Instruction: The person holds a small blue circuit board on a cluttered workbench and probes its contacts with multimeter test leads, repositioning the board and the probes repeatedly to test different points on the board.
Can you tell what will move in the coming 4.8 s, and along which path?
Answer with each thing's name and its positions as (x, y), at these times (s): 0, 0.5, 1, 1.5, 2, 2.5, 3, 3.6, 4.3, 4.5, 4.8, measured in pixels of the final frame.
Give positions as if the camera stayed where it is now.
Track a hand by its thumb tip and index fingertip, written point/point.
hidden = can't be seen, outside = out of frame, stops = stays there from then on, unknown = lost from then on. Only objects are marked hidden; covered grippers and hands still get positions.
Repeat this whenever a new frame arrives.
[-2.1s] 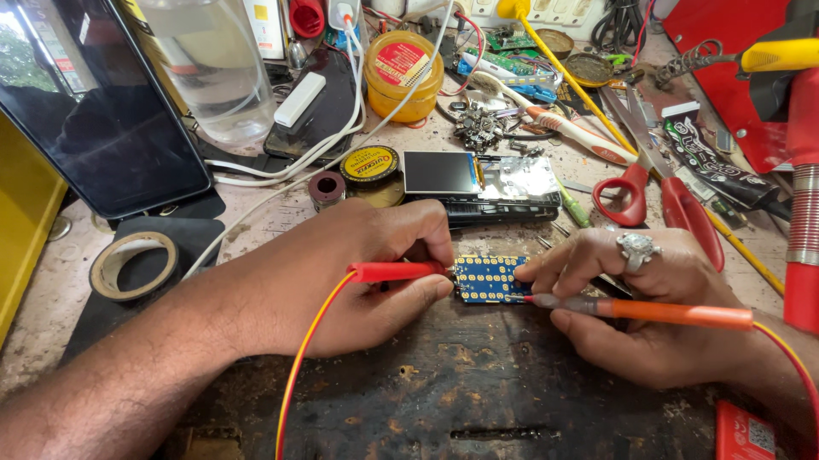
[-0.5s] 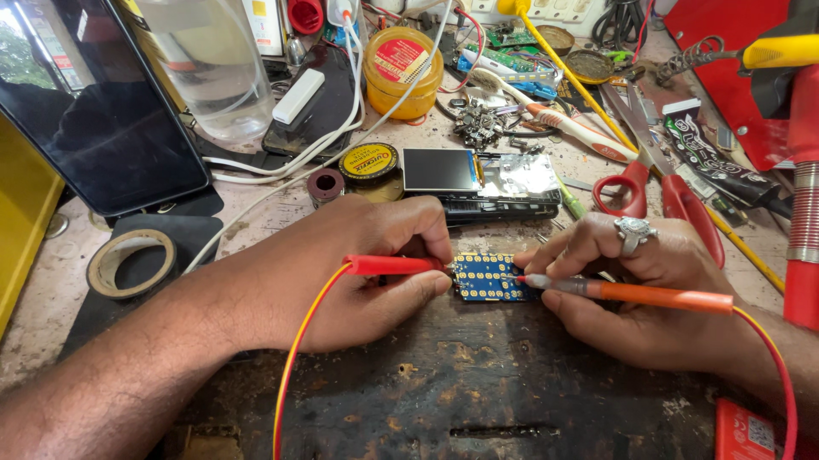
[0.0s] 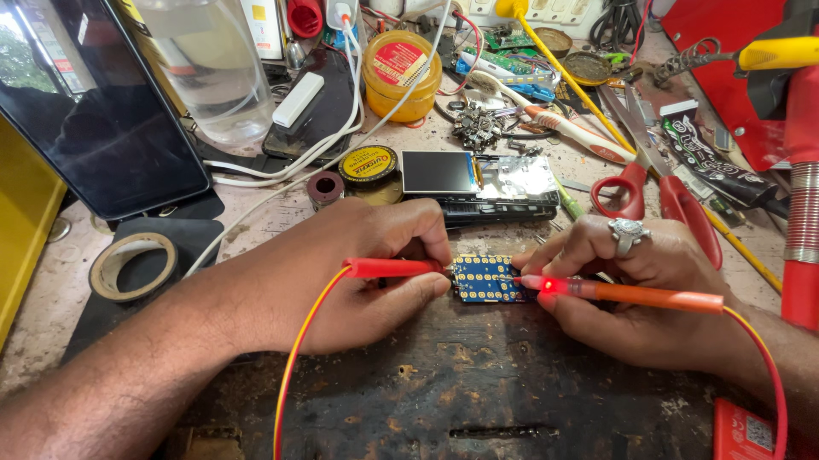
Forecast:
orange test probe with LED tip: (621, 293) (615, 283) (612, 283) (608, 281) (606, 281) (603, 281) (615, 282) (619, 290) (617, 290) (621, 292) (628, 298)
right hand: (548, 299)/(559, 285) (549, 287)/(557, 266) (548, 287)/(555, 268) (544, 290)/(546, 273) (542, 288)/(544, 271) (545, 292)/(545, 266) (549, 288)/(551, 271) (546, 295)/(560, 279) (545, 299)/(550, 283) (550, 297)/(563, 282) (553, 306)/(568, 291)

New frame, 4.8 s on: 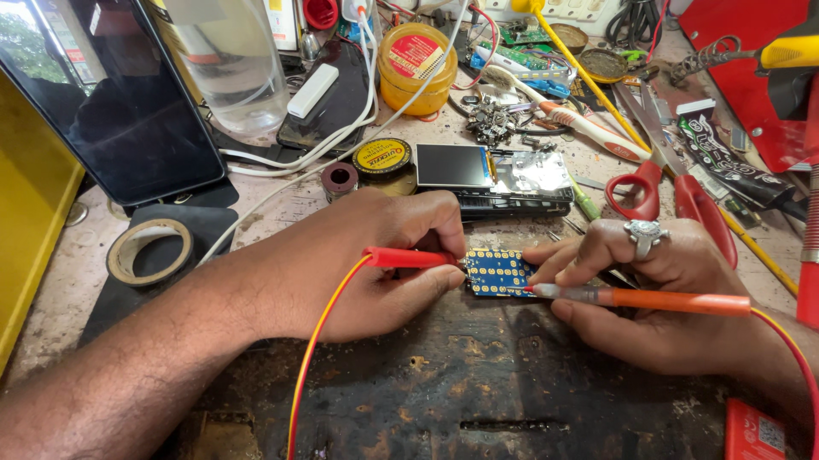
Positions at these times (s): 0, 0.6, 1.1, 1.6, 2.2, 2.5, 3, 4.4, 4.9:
orange test probe with LED tip: (639, 298) (635, 309) (631, 327) (628, 324) (623, 318) (613, 308) (616, 305) (606, 289) (599, 290)
right hand: (561, 304)/(578, 289) (567, 318)/(575, 297) (565, 319)/(549, 278) (554, 319)/(551, 288) (551, 316)/(566, 291) (546, 312)/(556, 283) (549, 310)/(556, 286) (543, 293)/(548, 265) (545, 294)/(542, 272)

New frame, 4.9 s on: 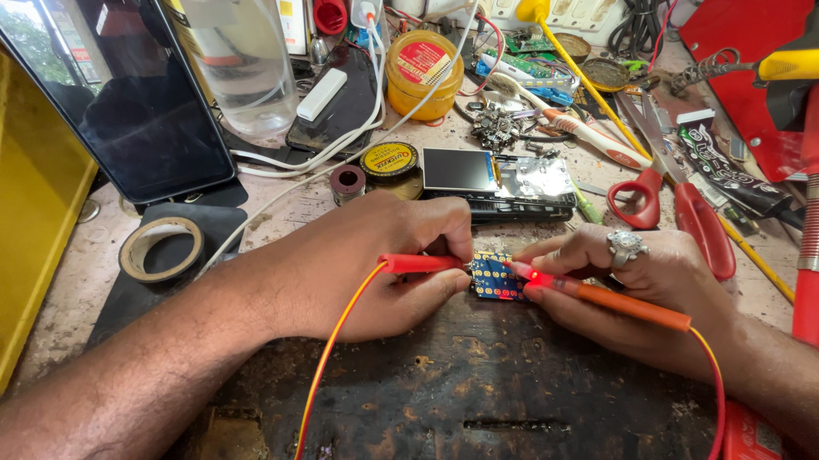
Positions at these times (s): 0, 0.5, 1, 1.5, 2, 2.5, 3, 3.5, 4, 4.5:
orange test probe with LED tip: (599, 295) (607, 305) (612, 306) (622, 316) (620, 316) (614, 316) (612, 316) (605, 305) (603, 305) (599, 294)
right hand: (546, 299)/(543, 277) (546, 312)/(546, 284) (551, 313)/(547, 288) (552, 325)/(567, 297) (553, 323)/(571, 299) (549, 326)/(562, 296) (550, 330)/(564, 296) (547, 313)/(545, 276) (549, 313)/(546, 280) (540, 299)/(544, 270)

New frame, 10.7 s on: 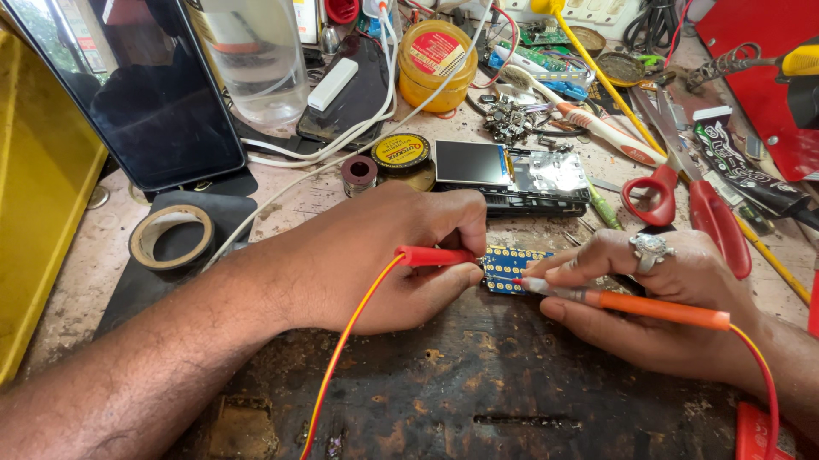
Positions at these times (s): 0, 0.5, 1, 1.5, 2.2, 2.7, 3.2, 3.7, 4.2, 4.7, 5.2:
small blue circuit board: (514, 270) (515, 269) (532, 257) (532, 273) (532, 273) (522, 284) (527, 288) (519, 286) (515, 285) (523, 276) (516, 275)
red test probe: (439, 257) (437, 256) (433, 255) (427, 241) (446, 293) (445, 313) (429, 267) (439, 213) (428, 215) (439, 227) (440, 216)
orange test probe with LED tip: (623, 303) (626, 300) (672, 266) (716, 242) (652, 280) (624, 332) (703, 285) (606, 314) (602, 316) (610, 298) (661, 301)
left hand: (475, 283)/(462, 261) (475, 281)/(465, 260) (472, 281)/(461, 260) (492, 250)/(478, 216) (508, 308)/(521, 230) (494, 325)/(496, 267) (501, 276)/(492, 237) (497, 260)/(473, 266) (487, 265)/(462, 275) (500, 279)/(476, 270) (483, 260)/(461, 258)
right hand: (555, 311)/(562, 282) (557, 310)/(564, 281) (599, 260)/(617, 232) (630, 218)/(612, 192) (585, 308)/(581, 256) (565, 330)/(574, 291) (628, 264)/(585, 234) (541, 329)/(541, 267) (539, 326)/(540, 268) (557, 309)/(556, 252) (600, 291)/(573, 261)

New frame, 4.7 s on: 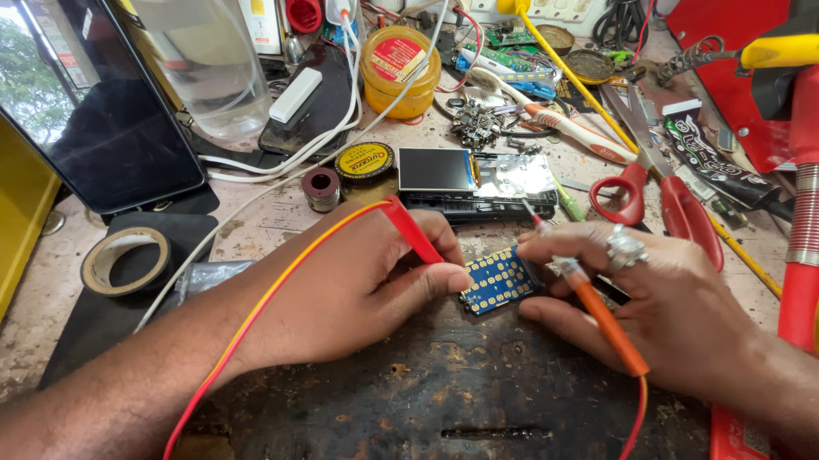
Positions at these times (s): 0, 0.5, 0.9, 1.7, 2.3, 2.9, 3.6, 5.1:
small blue circuit board: (498, 280) (488, 281) (474, 275) (468, 279) (475, 287) (479, 289) (482, 293) (471, 310)
red test probe: (413, 234) (414, 222) (395, 236) (386, 263) (394, 281) (398, 300) (402, 303) (403, 192)
orange test probe with LED tip: (590, 296) (641, 298) (619, 329) (607, 345) (643, 338) (656, 331) (665, 331) (597, 334)
left hand: (474, 284)/(453, 276) (457, 266)/(438, 264) (440, 263)/(427, 245) (430, 281)/(418, 249) (439, 292)/(430, 253) (446, 301)/(426, 271) (457, 302)/(439, 268) (479, 254)/(462, 259)
right hand: (538, 310)/(535, 252) (581, 290)/(554, 260) (555, 318)/(548, 288) (543, 336)/(527, 288) (559, 333)/(559, 311) (572, 329)/(580, 322) (583, 340)/(585, 323) (525, 345)/(524, 285)

